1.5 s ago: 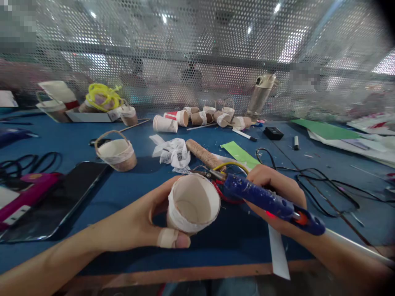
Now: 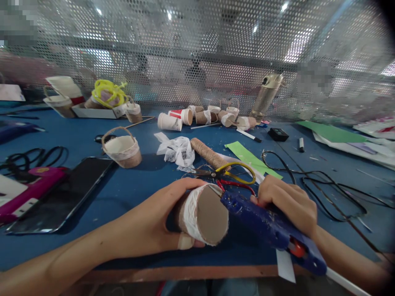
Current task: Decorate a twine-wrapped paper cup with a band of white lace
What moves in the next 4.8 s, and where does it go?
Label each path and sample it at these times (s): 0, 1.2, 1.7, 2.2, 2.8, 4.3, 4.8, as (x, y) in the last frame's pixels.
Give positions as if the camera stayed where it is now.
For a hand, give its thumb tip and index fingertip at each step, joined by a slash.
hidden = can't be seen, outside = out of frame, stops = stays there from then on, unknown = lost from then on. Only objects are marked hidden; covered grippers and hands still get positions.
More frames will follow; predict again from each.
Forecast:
twine-wrapped paper cup with white lace: (203, 215) (200, 209) (198, 207) (204, 215) stops
blue hot glue gun: (268, 227) (269, 221) (269, 219) (269, 211) (270, 219) stops
left hand: (199, 247)/(207, 190) (197, 236)/(206, 185) (194, 231)/(204, 183) (197, 241)/(210, 190) (198, 252)/(210, 189) (198, 247)/(211, 189) (194, 242)/(211, 187)
right hand: (253, 196)/(269, 213) (258, 193)/(270, 211) (258, 194)/(269, 210) (251, 198)/(263, 205) (254, 198)/(263, 208) (253, 200)/(265, 208) (254, 193)/(266, 208)

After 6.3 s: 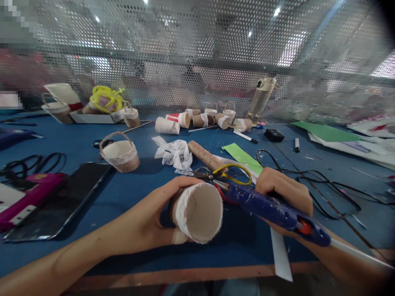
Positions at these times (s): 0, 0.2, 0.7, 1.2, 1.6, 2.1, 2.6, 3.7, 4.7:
twine-wrapped paper cup with white lace: (197, 213) (195, 209) (194, 204) (197, 212) stops
blue hot glue gun: (273, 211) (270, 210) (265, 204) (260, 210) (260, 214) (261, 215) (265, 211) (254, 215) (263, 210)
left hand: (192, 239)/(202, 187) (189, 235)/(197, 183) (196, 234)/(201, 179) (195, 252)/(205, 192) (196, 251)/(205, 192) (193, 252)/(205, 194) (194, 252)/(203, 193) (196, 248)/(206, 193) (195, 248)/(204, 193)
right hand: (251, 197)/(266, 206) (250, 196)/(265, 206) (249, 197)/(260, 202) (248, 200)/(258, 204) (251, 191)/(262, 206) (252, 190)/(262, 206) (248, 198)/(260, 204) (244, 193)/(253, 205) (251, 198)/(260, 204)

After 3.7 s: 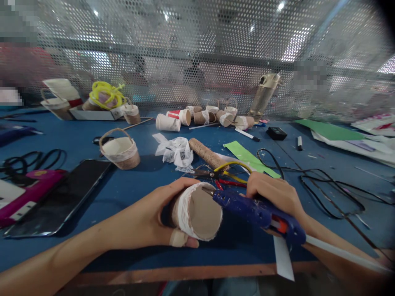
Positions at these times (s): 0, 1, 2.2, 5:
twine-wrapped paper cup with white lace: (197, 211) (197, 212) (190, 193) (199, 217)
blue hot glue gun: (257, 214) (265, 209) (237, 206) (237, 213)
left hand: (197, 247)/(208, 191) (195, 247)/(205, 191) (196, 223)/(193, 172) (194, 261)/(205, 196)
right hand: (246, 192)/(255, 204) (253, 196)/(262, 203) (234, 208)/(229, 196) (193, 159)/(188, 150)

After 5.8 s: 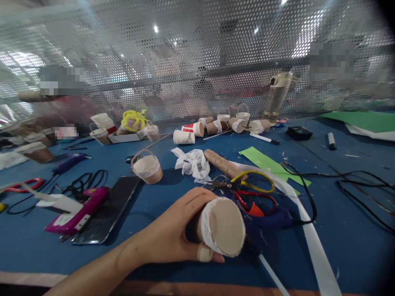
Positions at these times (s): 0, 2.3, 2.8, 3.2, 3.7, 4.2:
twine-wrapped paper cup with white lace: (222, 227) (231, 207) (220, 206) (211, 200) (202, 194) (203, 194)
blue hot glue gun: (262, 227) (262, 227) (246, 220) (241, 217) (247, 200) (252, 201)
left hand: (219, 269)/(225, 208) (232, 241)/(231, 183) (222, 238)/(222, 184) (218, 228)/(213, 186) (207, 220)/(201, 177) (208, 219)/(202, 177)

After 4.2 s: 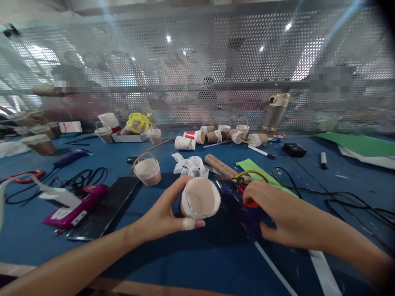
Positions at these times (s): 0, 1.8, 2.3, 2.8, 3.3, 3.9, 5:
twine-wrapped paper cup with white lace: (200, 200) (195, 185) (206, 213) (207, 218) stops
blue hot glue gun: (246, 210) (269, 193) (269, 213) (268, 234) (265, 233) (267, 235) (256, 231)
left hand: (202, 224)/(200, 183) (202, 205)/(191, 166) (209, 248)/(208, 196) (207, 257)/(214, 206) (208, 262)/(217, 208) (207, 262)/(218, 209) (208, 256)/(218, 209)
right hand: (265, 221)/(251, 211) (249, 198)/(250, 188) (249, 212)/(256, 216) (259, 219)/(266, 225) (253, 227)/(265, 225) (256, 229)/(265, 228) (256, 230)/(256, 226)

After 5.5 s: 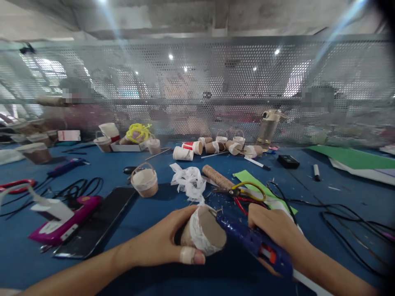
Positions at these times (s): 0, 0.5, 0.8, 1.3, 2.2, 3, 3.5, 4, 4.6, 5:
blue hot glue gun: (252, 239) (251, 237) (250, 237) (250, 238) (251, 240) (260, 242) stops
left hand: (206, 270)/(214, 218) (205, 271)/(215, 219) (205, 269)/(214, 217) (207, 263)/(210, 222) (207, 267)/(213, 219) (202, 261)/(215, 217) (195, 256)/(214, 215) (198, 259)/(214, 219) (197, 259)/(214, 216) (201, 269)/(216, 218)
right hand: (254, 238)/(253, 236) (255, 234)/(253, 234) (253, 233)/(254, 233) (253, 236)/(253, 235) (254, 240)/(254, 238) (254, 241)/(259, 238) (255, 242)/(259, 239) stops

